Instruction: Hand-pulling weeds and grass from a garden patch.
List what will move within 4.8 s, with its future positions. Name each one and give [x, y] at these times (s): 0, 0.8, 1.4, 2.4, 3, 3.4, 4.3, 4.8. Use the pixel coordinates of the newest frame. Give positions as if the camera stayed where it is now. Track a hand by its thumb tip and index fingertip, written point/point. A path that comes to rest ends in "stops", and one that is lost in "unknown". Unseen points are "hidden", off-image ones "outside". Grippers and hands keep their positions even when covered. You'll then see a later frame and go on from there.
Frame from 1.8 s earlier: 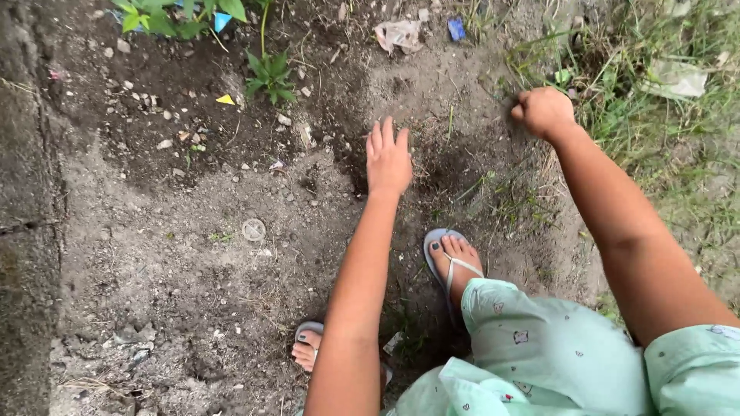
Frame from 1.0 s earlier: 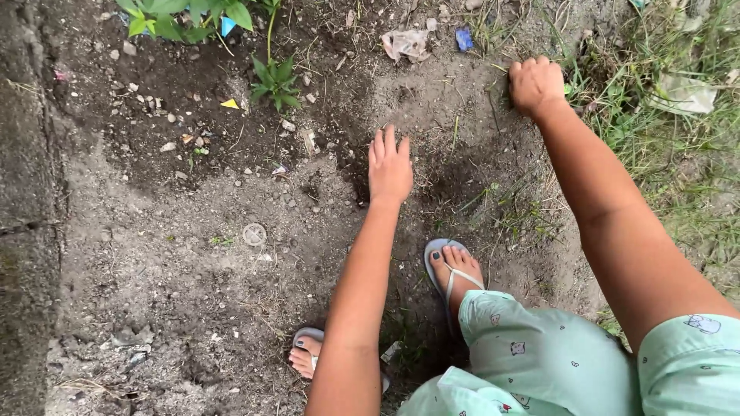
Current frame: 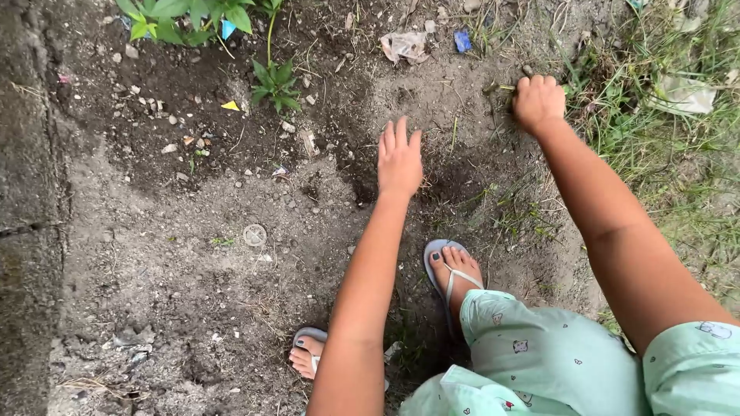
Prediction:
small grass tuft: [512, 90] [643, 64] hidden hidden hidden hidden hidden hidden
left hand: [407, 156]/[419, 135] [403, 161]/[418, 136] [381, 166]/[396, 140] [413, 156]/[420, 140] [404, 106]/[401, 103] [402, 124]/[402, 120] [390, 138]/[392, 131] [413, 138]/[412, 128]
right hand: [519, 94]/[528, 91] [629, 74]/[679, 55] [497, 98]/[493, 95] [631, 94]/[636, 87] [483, 89]/[465, 67] [485, 46]/[477, 30] [469, 56]/[485, 73] [661, 34]/[692, 2]

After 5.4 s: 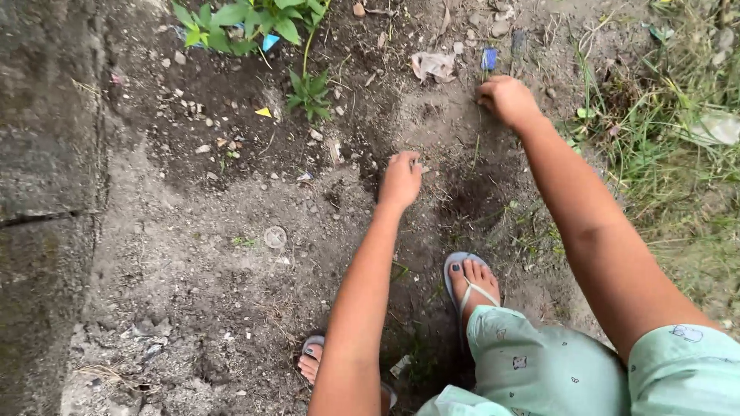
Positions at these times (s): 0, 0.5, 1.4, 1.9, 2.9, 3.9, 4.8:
left hand: [419, 165]/[418, 155] [443, 162]/[443, 155] [436, 169]/[435, 159] [442, 158]/[442, 150] [416, 155]/[417, 147] outside unknown
right hand: [479, 100]/[479, 100] [561, 135]/[564, 117] [552, 102]/[556, 92] [483, 55]/[493, 39] [469, 39]/[476, 46] [238, 31]/outside unknown

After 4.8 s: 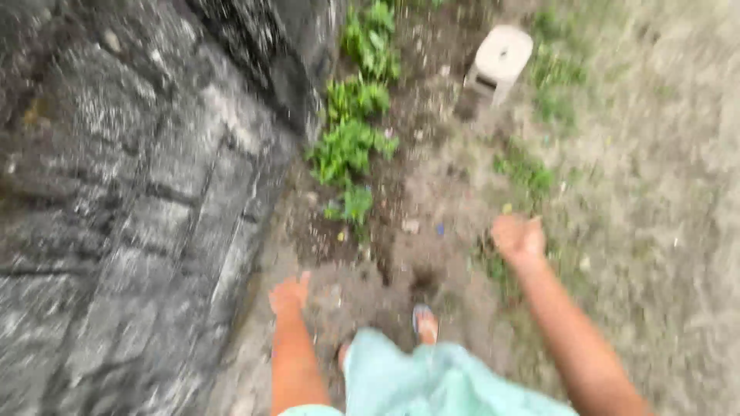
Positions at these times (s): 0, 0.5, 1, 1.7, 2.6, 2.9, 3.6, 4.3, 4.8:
bunch of leafy green weeds: hidden hidden hidden hidden [458, 127] [460, 136] [483, 129] [472, 144] [472, 140]
left hand: [312, 268]/[299, 275] [311, 282]/[296, 294] [385, 102]/[376, 119] [455, 117]/[447, 125] [438, 116]/[434, 116] [437, 120]/[434, 122] [476, 133]/[475, 132] [453, 143]/[450, 147] [439, 138]/[437, 144]
right hand: [534, 218]/[505, 214] [654, 214]/[623, 213] [590, 36]/[570, 52] [495, 108]/[495, 106] [463, 145]/[456, 130] [462, 140]/[459, 136] [484, 130]/[483, 129] [471, 147]/[472, 145] [470, 139]/[479, 142]

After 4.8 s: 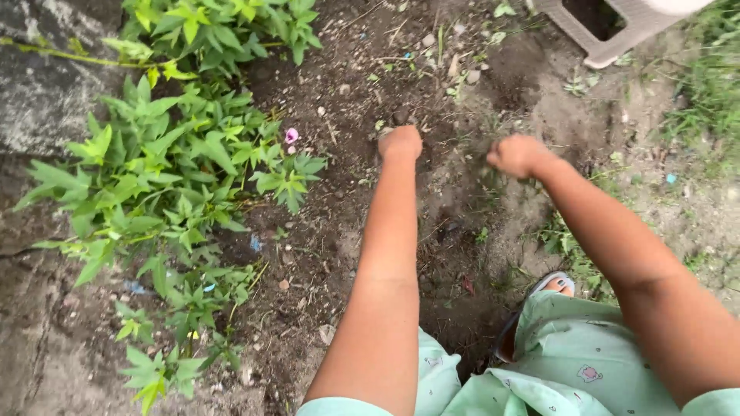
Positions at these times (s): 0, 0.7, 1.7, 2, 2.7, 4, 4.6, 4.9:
bunch of leafy green weeds: [493, 164] [490, 137] [490, 148] [495, 144] [479, 204] [502, 181] [485, 100] outside
left hand: [418, 143]/[412, 154] [403, 146]/[394, 142] [383, 131]/[379, 125] [385, 125]/[383, 110] [394, 134]/[398, 143] [436, 150]/[434, 156] [471, 104]/[468, 104] [524, 122]/[523, 109]
right hand: [489, 164]/[505, 169] [492, 137]/[491, 130] [494, 146]/[507, 148] [490, 145]/[493, 145] [479, 202]/[481, 197] [501, 196]/[510, 197] [487, 111]/[491, 102] outside

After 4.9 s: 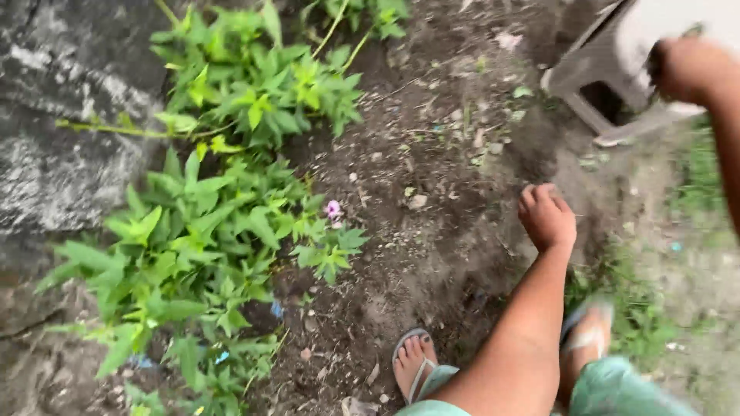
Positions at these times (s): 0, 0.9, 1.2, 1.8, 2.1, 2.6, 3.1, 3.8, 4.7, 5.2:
bunch of leafy green weeds: [659, 62] [454, 126] [488, 82] [477, 128] [512, 106] [486, 153] [508, 102] [492, 122] [496, 64] [522, 121]
left hand: [551, 201]/[549, 189] [410, 158]/[411, 147] [417, 145]/[417, 135] [474, 189]/[458, 169] [472, 186]/[463, 171] [463, 191]/[463, 178] [449, 173]/[450, 166] [411, 172]/[411, 159] [444, 169]/[429, 150] [455, 161]/[440, 138]
right hand: [649, 78]/[659, 78] [449, 117]/[447, 115] [479, 75]/[477, 69] [479, 131]/[479, 128] [509, 93]/[509, 93] [489, 150]/[483, 151] [497, 78]/[501, 68] [488, 101]/[494, 105] [500, 56]/[493, 48] [525, 125]/[514, 111]

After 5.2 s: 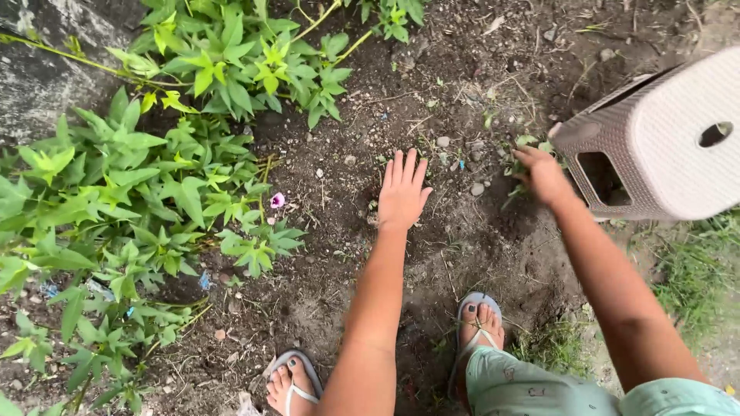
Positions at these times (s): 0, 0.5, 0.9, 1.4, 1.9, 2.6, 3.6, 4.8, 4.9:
bunch of leafy green weeds: [519, 169] [473, 187] [485, 162] [511, 172] [469, 160] [402, 144] [374, 197] [388, 180] [392, 176]
left hand: [432, 187]/[424, 159] [421, 203]/[411, 175] [423, 201]/[414, 173] [422, 201]/[413, 175] [409, 194]/[397, 169] [294, 189]/[288, 178] [269, 205]/[278, 183] [374, 229]/[367, 216] [380, 236]/[372, 219]
right hand: [521, 173]/[514, 155] [467, 184]/[471, 172] [485, 155]/[483, 136] [513, 147]/[542, 127] [468, 157]/[469, 144] [399, 141]/[396, 133] [333, 211]/[330, 200] [366, 170]/[372, 160] [376, 162]/[380, 153]

